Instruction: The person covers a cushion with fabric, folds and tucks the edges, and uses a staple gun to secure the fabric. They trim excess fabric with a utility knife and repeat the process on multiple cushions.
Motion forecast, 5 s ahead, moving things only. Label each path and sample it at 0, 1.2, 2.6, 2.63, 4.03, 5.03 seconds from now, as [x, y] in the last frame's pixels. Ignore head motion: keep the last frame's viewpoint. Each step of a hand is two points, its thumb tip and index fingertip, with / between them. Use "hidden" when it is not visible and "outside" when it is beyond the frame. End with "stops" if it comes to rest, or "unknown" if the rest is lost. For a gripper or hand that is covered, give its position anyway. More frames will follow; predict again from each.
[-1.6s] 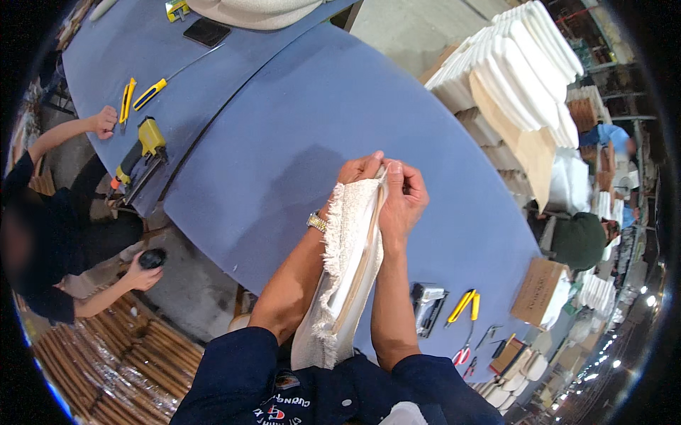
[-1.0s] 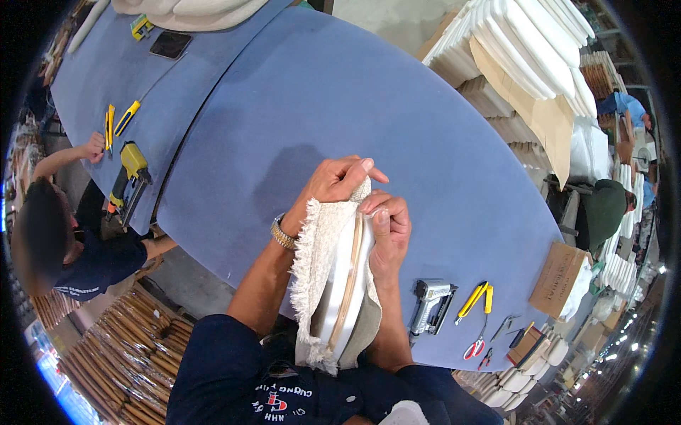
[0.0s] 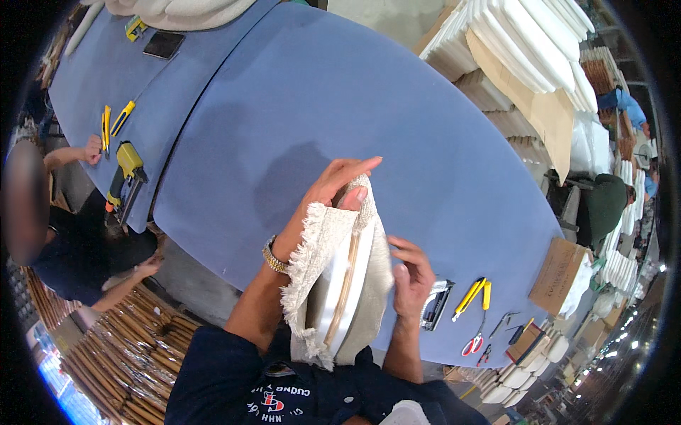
cream fabric-covered cushion: [338, 276] [342, 278] [347, 283] [347, 283] [273, 396] [301, 217]
silver pneumatic staple gun: [437, 303] [417, 248] [384, 211] [383, 209] [430, 281] hidden
left hand: [365, 193]/[375, 162] [384, 226]/[386, 162] [391, 144]/[378, 171] [391, 146]/[378, 172] outside/[78, 336] [231, 248]/[242, 244]
right hand: [395, 263]/[395, 252] [418, 271]/[406, 205] [404, 228]/[380, 177] [404, 228]/[381, 178] [415, 268]/[435, 253] [455, 231]/[467, 222]

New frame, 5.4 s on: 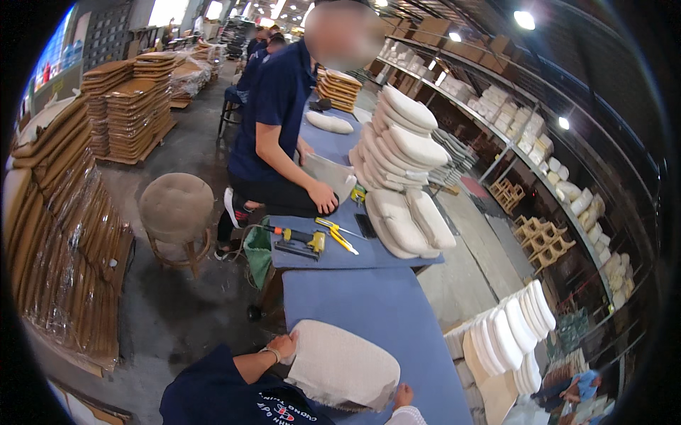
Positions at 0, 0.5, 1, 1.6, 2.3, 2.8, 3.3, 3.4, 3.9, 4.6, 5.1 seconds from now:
cream fabric-covered cushion: [343, 364] [336, 368] [325, 375] [319, 406] [318, 406] [339, 409] outside outside outside outside outside
left hand: [297, 333]/[288, 343] [305, 328]/[288, 339] [302, 330]/[285, 334] [299, 349]/[287, 354] [297, 339]/[281, 342] [275, 352]/[265, 366] [290, 373]/[275, 363] [337, 377]/[333, 370] outside outside outside
right hand: [403, 385]/[401, 385] [385, 385]/[383, 389] [371, 406]/[368, 410] outside outside outside/[404, 421] outside outside outside outside outside

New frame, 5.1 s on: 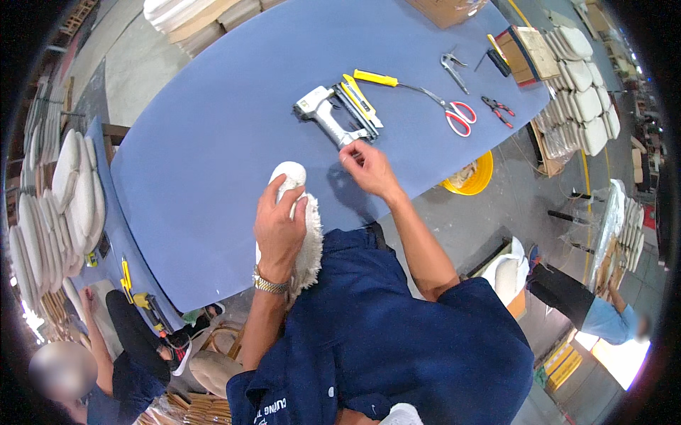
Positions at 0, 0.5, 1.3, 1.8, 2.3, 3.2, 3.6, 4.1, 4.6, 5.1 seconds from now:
cream fabric-covered cushion: [298, 228] [297, 230] [295, 241] [297, 242] [295, 241] [288, 245] [287, 244] [292, 244] [289, 244] [295, 244]
yellow utility knife: [360, 99] [360, 93] [388, 154] [364, 182] [324, 202] [305, 239] [303, 237] [307, 236] [305, 241] [372, 193]
left hand: [300, 198]/[298, 189] [290, 195]/[287, 191] [286, 192]/[284, 186] [290, 192]/[289, 184] [288, 189]/[287, 182] [284, 188]/[285, 183] [286, 190]/[287, 184] [288, 189]/[289, 184] [285, 183]/[285, 180] [283, 187]/[279, 181]
right hand: [345, 157]/[346, 155] [359, 99]/[366, 94] [397, 154]/[398, 128] [353, 173]/[355, 158] [307, 195]/[313, 187] [295, 214]/[300, 209] [294, 212]/[302, 207] [296, 213]/[304, 209] [294, 220]/[301, 215] [364, 176]/[374, 169]

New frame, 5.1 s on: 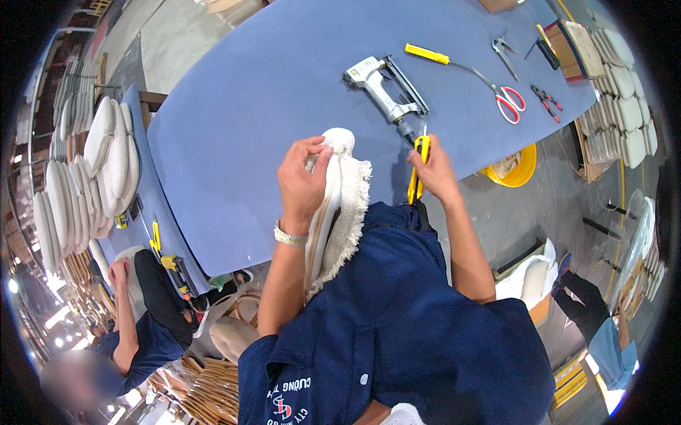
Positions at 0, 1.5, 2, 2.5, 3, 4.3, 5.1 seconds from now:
cream fabric-covered cushion: [336, 212] [335, 215] [323, 218] [313, 216] [317, 216] [322, 221] [322, 220]
yellow utility knife: [418, 168] [387, 141] [327, 187] [316, 183] [321, 178] stops
left hand: [328, 152]/[324, 146] [334, 177]/[334, 159] [324, 193]/[313, 167] [312, 188]/[304, 166] [317, 185]/[309, 162] [320, 185]/[315, 162] [322, 185]/[318, 163]
right hand: [411, 151]/[421, 145] [380, 165]/[392, 136] [335, 167]/[342, 167] [331, 160]/[334, 166] [334, 161]/[337, 166] [340, 163]/[339, 166] [344, 163]/[340, 164]

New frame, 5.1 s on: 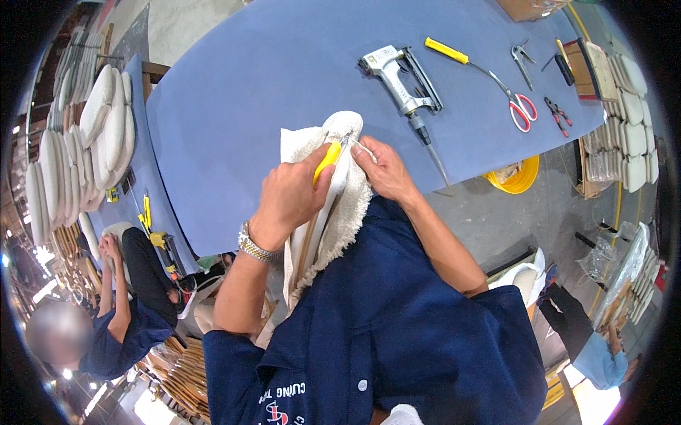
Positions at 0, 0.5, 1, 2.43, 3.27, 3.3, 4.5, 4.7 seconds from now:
cream fabric-covered cushion: [325, 207] [332, 208] [334, 207] [343, 202] [322, 202] [321, 201] [324, 197] [329, 191]
yellow utility knife: [328, 160] [339, 162] [337, 174] [461, 135] stops
left hand: [330, 170]/[327, 148] [337, 175]/[332, 151] [338, 186]/[334, 159] [359, 182]/[334, 120] [357, 180]/[360, 148] [357, 180]/[360, 148] [356, 174]/[357, 144] [347, 155]/[343, 126]
right hand: [353, 150]/[348, 151] [357, 150]/[353, 153] [360, 154]/[357, 161] [456, 119]/[459, 130] [357, 151]/[361, 177] [358, 151]/[362, 173] [362, 150]/[368, 169] [351, 135]/[358, 153]

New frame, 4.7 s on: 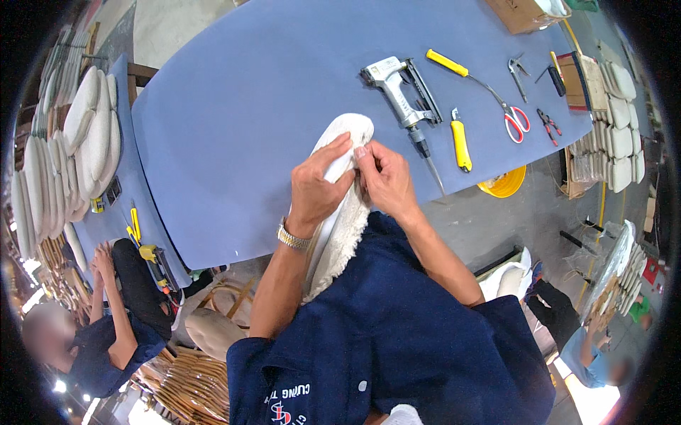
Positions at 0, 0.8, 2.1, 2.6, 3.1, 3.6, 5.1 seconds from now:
cream fabric-covered cushion: [335, 207] [320, 194] [337, 194] [334, 190] [330, 183] [330, 185] [322, 200]
silver pneumatic staple gun: [400, 91] [400, 91] [417, 118] [409, 166] [405, 160] [404, 163] [425, 196]
left hand: [353, 170]/[350, 141] [348, 129]/[354, 104] [367, 152]/[355, 113] [362, 155]/[358, 112] [359, 160]/[358, 113] [364, 158]/[356, 111] [346, 156]/[325, 108]
right hand: [358, 151]/[363, 168] [353, 146]/[348, 161] [408, 130]/[415, 111] [403, 187]/[400, 144] [399, 178]/[395, 140] [395, 178]/[393, 141] [410, 209]/[421, 172]

